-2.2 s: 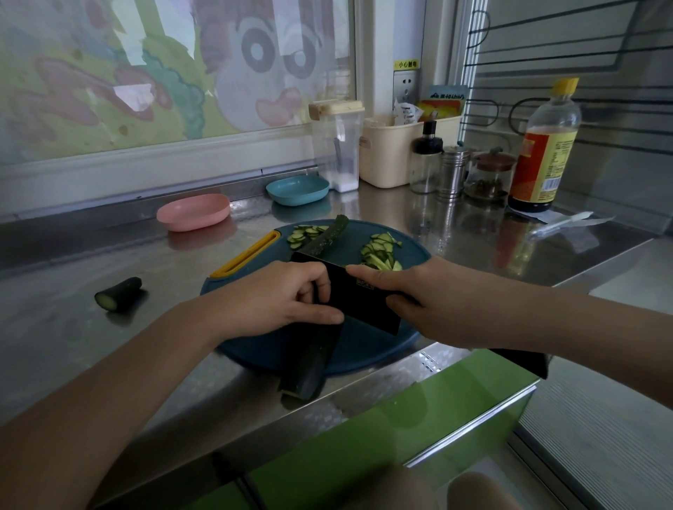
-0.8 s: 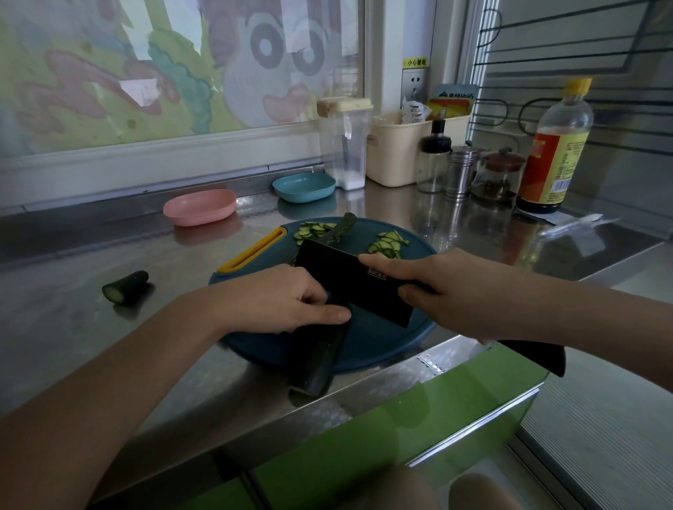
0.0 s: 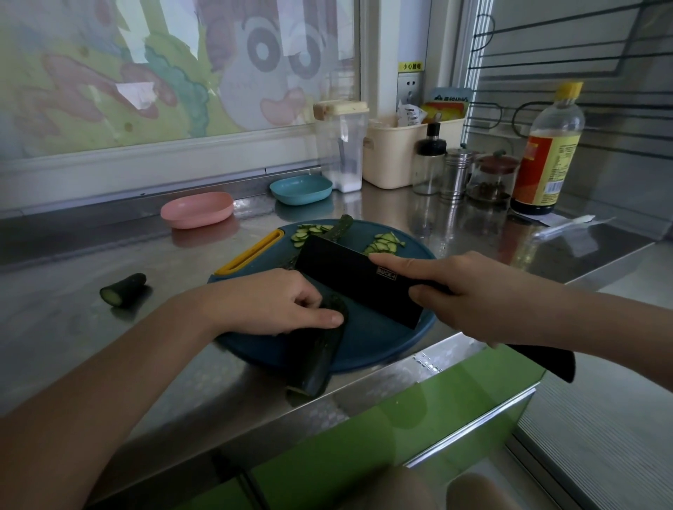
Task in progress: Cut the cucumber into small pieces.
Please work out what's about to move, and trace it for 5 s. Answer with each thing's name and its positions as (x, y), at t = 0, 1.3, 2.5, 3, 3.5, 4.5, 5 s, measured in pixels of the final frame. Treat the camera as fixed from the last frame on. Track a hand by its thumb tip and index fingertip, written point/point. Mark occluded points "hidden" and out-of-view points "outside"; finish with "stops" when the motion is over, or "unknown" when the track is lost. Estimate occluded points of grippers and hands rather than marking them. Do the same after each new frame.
black kitchen cleaver: (388, 291) (390, 292) (369, 306) (388, 294) (381, 296) (378, 298) (375, 297)
left hand: (347, 316)/(298, 321) (349, 314)/(302, 332) (347, 316)/(307, 332) stops
right hand: (408, 280)/(363, 246) (411, 279)/(366, 246) (385, 295)/(340, 259) (411, 282)/(366, 248) (403, 285)/(354, 254) (398, 285)/(352, 252) (395, 284)/(349, 252)

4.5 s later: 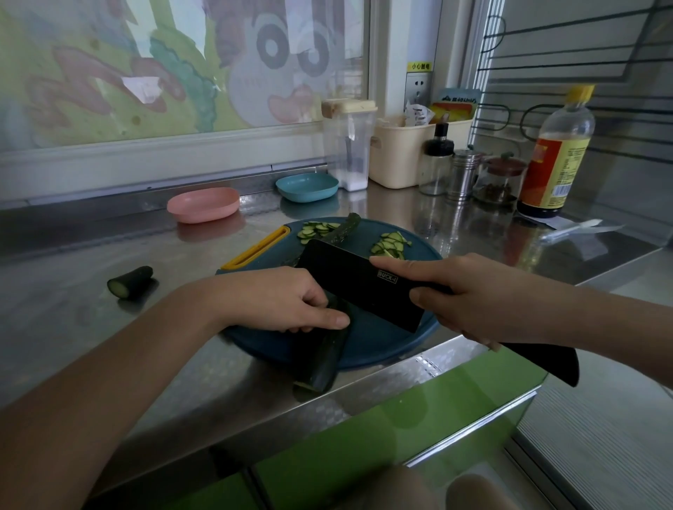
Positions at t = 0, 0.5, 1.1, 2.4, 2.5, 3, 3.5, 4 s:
black kitchen cleaver: (387, 295) (384, 295) (395, 303) (371, 310) (379, 312) (387, 287) (383, 290) (378, 307)
left hand: (353, 318)/(312, 332) (353, 313)/(316, 330) (352, 327)/(304, 330) (351, 332)/(304, 331) (352, 342)/(305, 334) (345, 328)/(309, 317) stops
right hand: (407, 283)/(363, 249) (404, 282)/(358, 249) (418, 291)/(374, 258) (388, 298)/(345, 264) (398, 297)/(354, 262) (412, 280)/(371, 238) (404, 280)/(362, 245) (397, 295)/(356, 259)

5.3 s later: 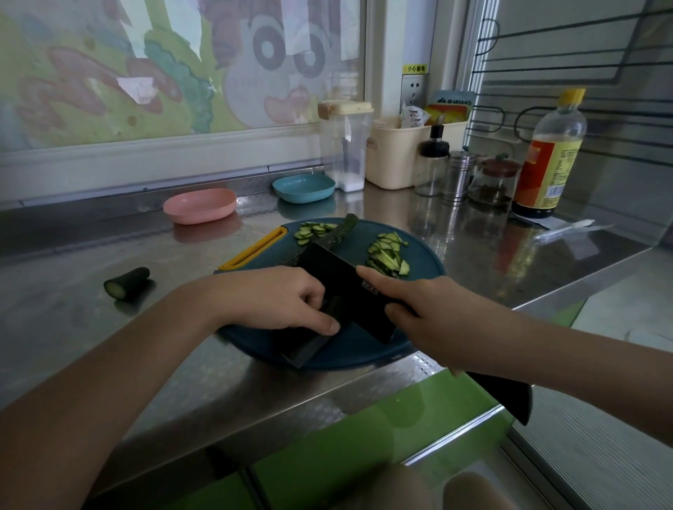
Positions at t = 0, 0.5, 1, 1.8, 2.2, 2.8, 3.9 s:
black kitchen cleaver: (368, 304) (389, 291) (381, 297) (390, 312) (382, 299) (379, 300) (379, 303)
right hand: (386, 294)/(349, 256) (412, 287)/(373, 247) (404, 290)/(364, 252) (410, 303)/(370, 265) (405, 293)/(366, 253) (401, 294)/(358, 254) (402, 297)/(360, 256)

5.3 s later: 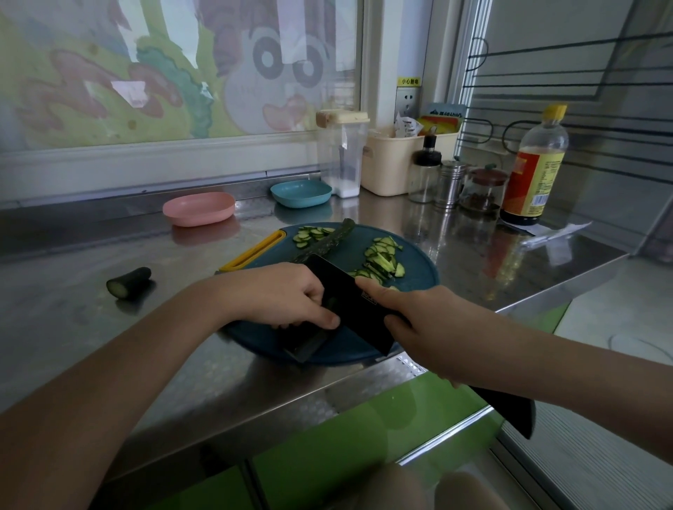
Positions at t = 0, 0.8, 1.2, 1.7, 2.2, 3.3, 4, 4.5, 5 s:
black kitchen cleaver: (366, 315) (394, 292) (387, 300) (383, 300) (378, 314) (373, 306) (384, 302) (373, 303) (382, 314)
right hand: (386, 305)/(347, 269) (415, 289)/(384, 249) (407, 297)/(371, 258) (403, 293)/(366, 255) (396, 304)/(361, 267) (391, 299)/(354, 261) (409, 299)/(372, 258) (392, 296)/(356, 257) (403, 303)/(365, 265)

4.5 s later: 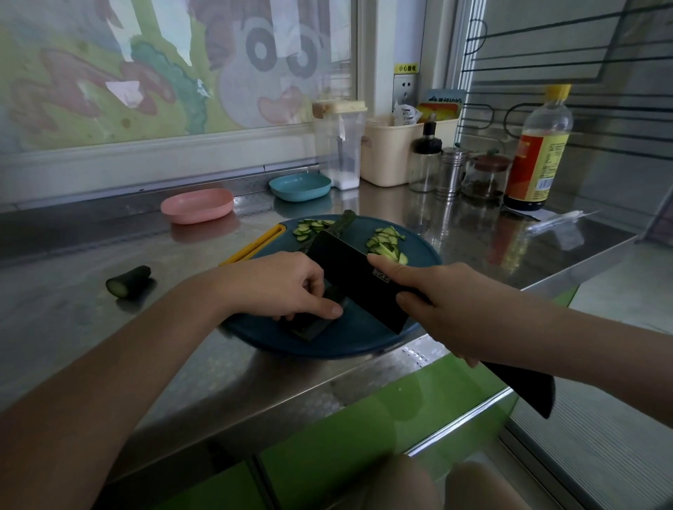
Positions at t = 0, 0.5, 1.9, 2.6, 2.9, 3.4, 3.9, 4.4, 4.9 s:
black kitchen cleaver: (376, 293) (386, 304) (368, 305) (398, 301) (398, 297) (395, 302) (406, 309) (379, 305) (324, 285)
dark green cucumber half: (312, 322) (310, 325) (310, 325) (313, 323) (313, 323) (313, 323) (308, 326) (292, 332) (288, 310)
left hand: (344, 310)/(313, 304) (338, 316)/(313, 306) (340, 315)/(311, 307) (342, 311)/(312, 305) (343, 310)/(311, 306) (343, 311)/(314, 307) (337, 316)/(309, 310) (321, 319)/(289, 313) (308, 306)/(288, 300)
right hand: (396, 286)/(358, 247) (407, 293)/(367, 255) (388, 294)/(350, 257) (420, 294)/(378, 253) (422, 292)/(377, 250) (415, 290)/(371, 253) (425, 300)/(381, 264) (396, 297)/(354, 259) (339, 275)/(296, 243)

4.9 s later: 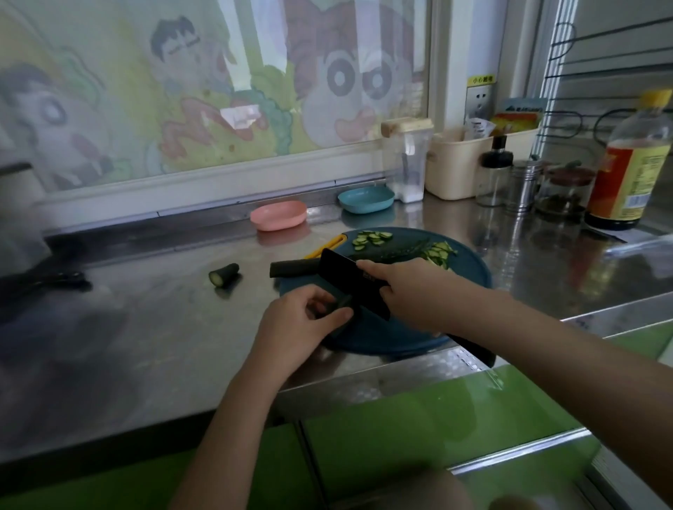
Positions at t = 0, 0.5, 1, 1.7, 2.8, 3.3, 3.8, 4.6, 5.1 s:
black kitchen cleaver: (368, 291) (379, 300) (383, 289) (384, 290) (385, 291) (379, 291) (388, 300) (378, 292) (388, 300)
left hand: (352, 308)/(337, 301) (353, 302)/(350, 290) (355, 301)/(357, 287) (355, 301)/(356, 290) (355, 301)/(354, 293) (353, 301)/(351, 291) (353, 303)/(351, 296) (352, 301)/(350, 294) (353, 302)/(349, 300)
right hand: (381, 283)/(347, 253) (396, 299)/(363, 261) (391, 278)/(361, 247) (400, 277)/(360, 247) (393, 276)/(360, 249) (389, 275)/(353, 250) (395, 283)/(363, 258) (385, 276)/(351, 251) (393, 282)/(362, 257)

